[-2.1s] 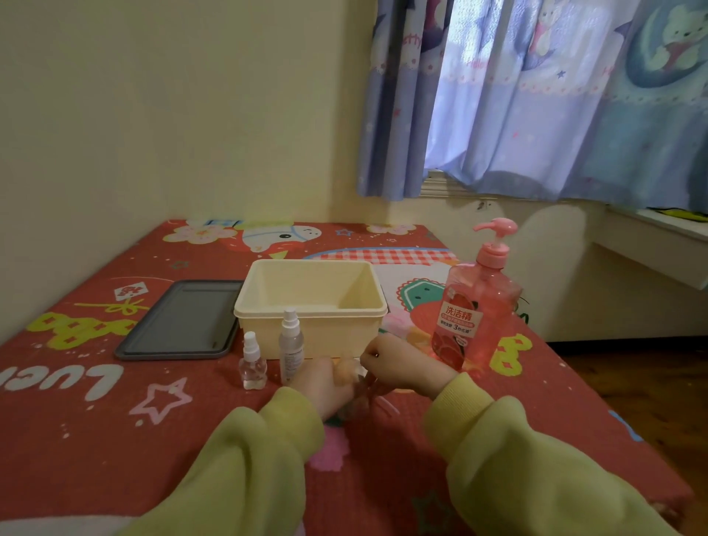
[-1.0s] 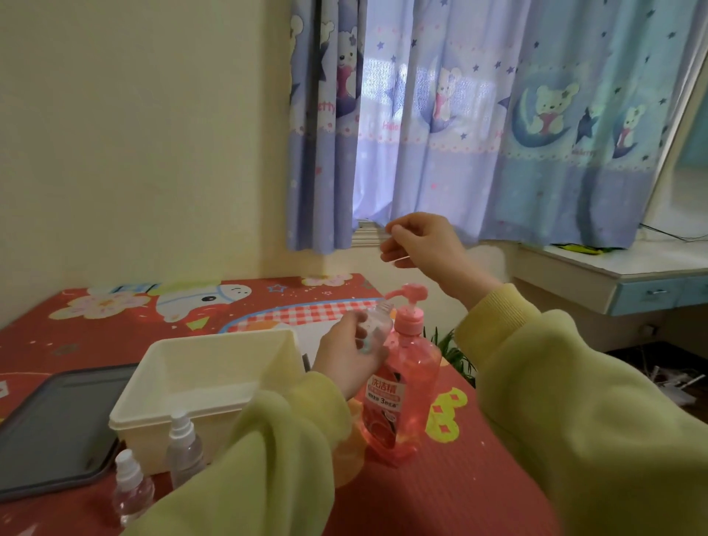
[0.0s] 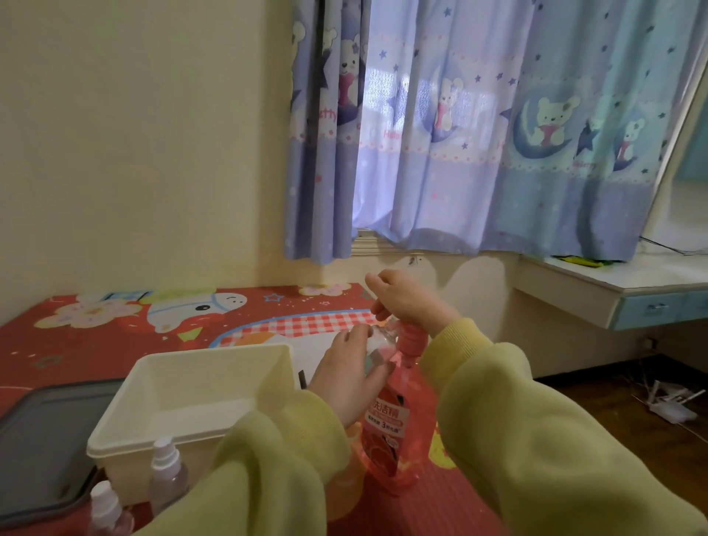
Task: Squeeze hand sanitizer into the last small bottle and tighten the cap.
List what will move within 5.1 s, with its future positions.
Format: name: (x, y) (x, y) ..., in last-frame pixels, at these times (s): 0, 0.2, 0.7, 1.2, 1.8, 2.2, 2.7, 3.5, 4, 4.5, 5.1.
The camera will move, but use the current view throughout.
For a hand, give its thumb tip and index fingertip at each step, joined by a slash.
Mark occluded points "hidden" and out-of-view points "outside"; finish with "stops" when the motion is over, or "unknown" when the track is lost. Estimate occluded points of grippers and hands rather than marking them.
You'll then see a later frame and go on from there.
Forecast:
small clear plastic bottle: (378, 348) (381, 330) (384, 342) (385, 347) (386, 351) (384, 336) stops
left hand: (392, 349)/(378, 326) (391, 336)/(378, 305) (395, 344)/(381, 314) (394, 346)/(382, 305) (398, 352)/(384, 314) (395, 342)/(383, 306) (394, 345)/(384, 313) (395, 342)/(384, 312) (396, 340)/(388, 313) (394, 343)/(383, 313) (392, 345)/(381, 316)
right hand: (368, 276)/(371, 294) (363, 270)/(370, 292) (366, 268)/(369, 293) (370, 265)/(373, 291) (370, 266)/(373, 293) (370, 259)/(373, 285) (368, 264)/(375, 291) (371, 260)/(378, 289) (377, 255)/(378, 283) (367, 258)/(371, 289) (365, 258)/(373, 291)

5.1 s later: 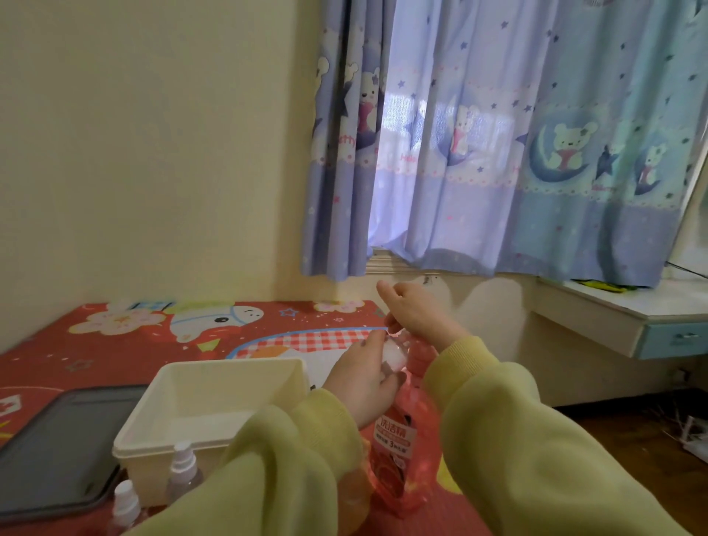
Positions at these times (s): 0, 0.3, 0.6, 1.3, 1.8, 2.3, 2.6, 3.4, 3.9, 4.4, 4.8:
right hand: (378, 278)/(385, 310) (378, 279)/(385, 312) (371, 282)/(378, 312) (370, 277)/(378, 308) (369, 282)/(379, 314) (371, 284)/(381, 315) (373, 284)/(389, 313) (377, 288)/(385, 318) stops

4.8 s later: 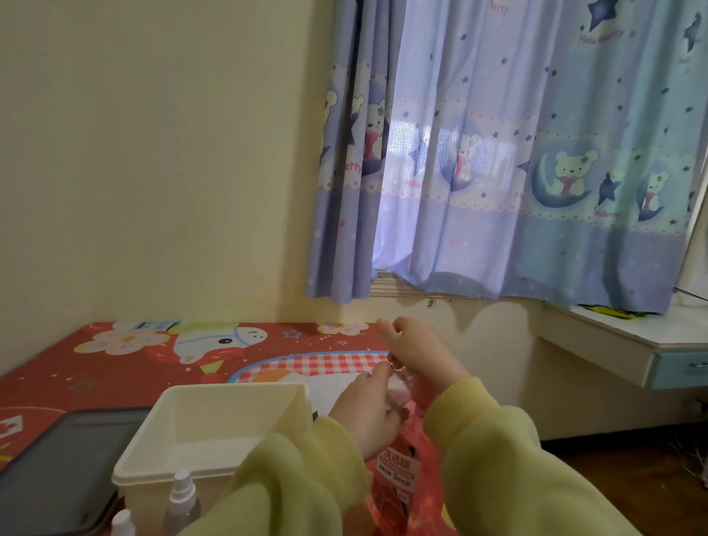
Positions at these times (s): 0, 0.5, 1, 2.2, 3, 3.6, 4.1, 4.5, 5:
right hand: (379, 318)/(388, 344) (382, 305)/(385, 334) (382, 301)/(385, 333) (385, 297)/(386, 331) (383, 305)/(385, 335) (380, 304)/(388, 341) (380, 301)/(392, 340) (375, 307)/(384, 341) (374, 309)/(384, 343)

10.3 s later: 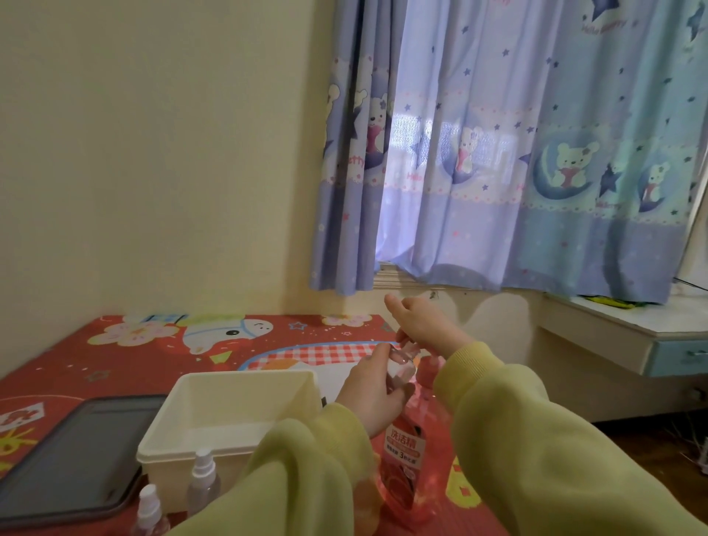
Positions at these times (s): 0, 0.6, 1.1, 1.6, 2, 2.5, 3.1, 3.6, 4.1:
small clear plastic bottle: (398, 368) (400, 375) (400, 371) (395, 379) (344, 380) (278, 440) (245, 463) (235, 423) (242, 367)
white spray cap with dip tube: hidden hidden hidden hidden outside outside outside (273, 489) (268, 271)
left hand: (414, 376)/(404, 360) (415, 384)/(404, 360) (426, 385)/(405, 361) (424, 393)/(397, 364) (374, 397)/(347, 362) (310, 459)/(280, 416) (275, 485)/(254, 438) (266, 441)/(240, 397) (277, 379)/(250, 346)
right hand: (385, 293)/(391, 320) (384, 299)/(392, 329) (406, 309)/(403, 324) (418, 290)/(415, 306) (395, 265)/(401, 287) (318, 390)/(325, 408) outside (262, 492)/(272, 490) (262, 272)/(271, 267)

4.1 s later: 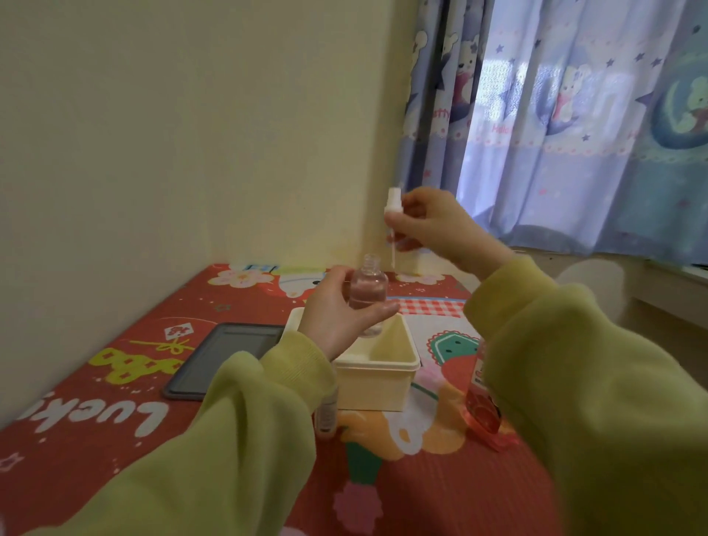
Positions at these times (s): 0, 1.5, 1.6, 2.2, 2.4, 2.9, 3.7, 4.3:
small clear plastic bottle: (368, 291) (364, 270) (363, 270) (366, 278) (365, 272) (367, 274) stops
white spray cap with dip tube: (394, 210) (366, 223) (368, 223) (372, 231) (370, 227) (370, 229) (373, 229) (376, 230)
left hand: (399, 301)/(373, 275) (393, 273)/(365, 254) (393, 274)/(367, 253) (397, 287)/(370, 265) (397, 280)/(370, 262) stops
right hand: (383, 213)/(388, 210) (356, 233)/(355, 219) (354, 234)/(359, 220) (342, 233)/(367, 227) (361, 226)/(358, 202) (364, 230)/(356, 207) (372, 226)/(364, 200) (369, 234)/(365, 225)

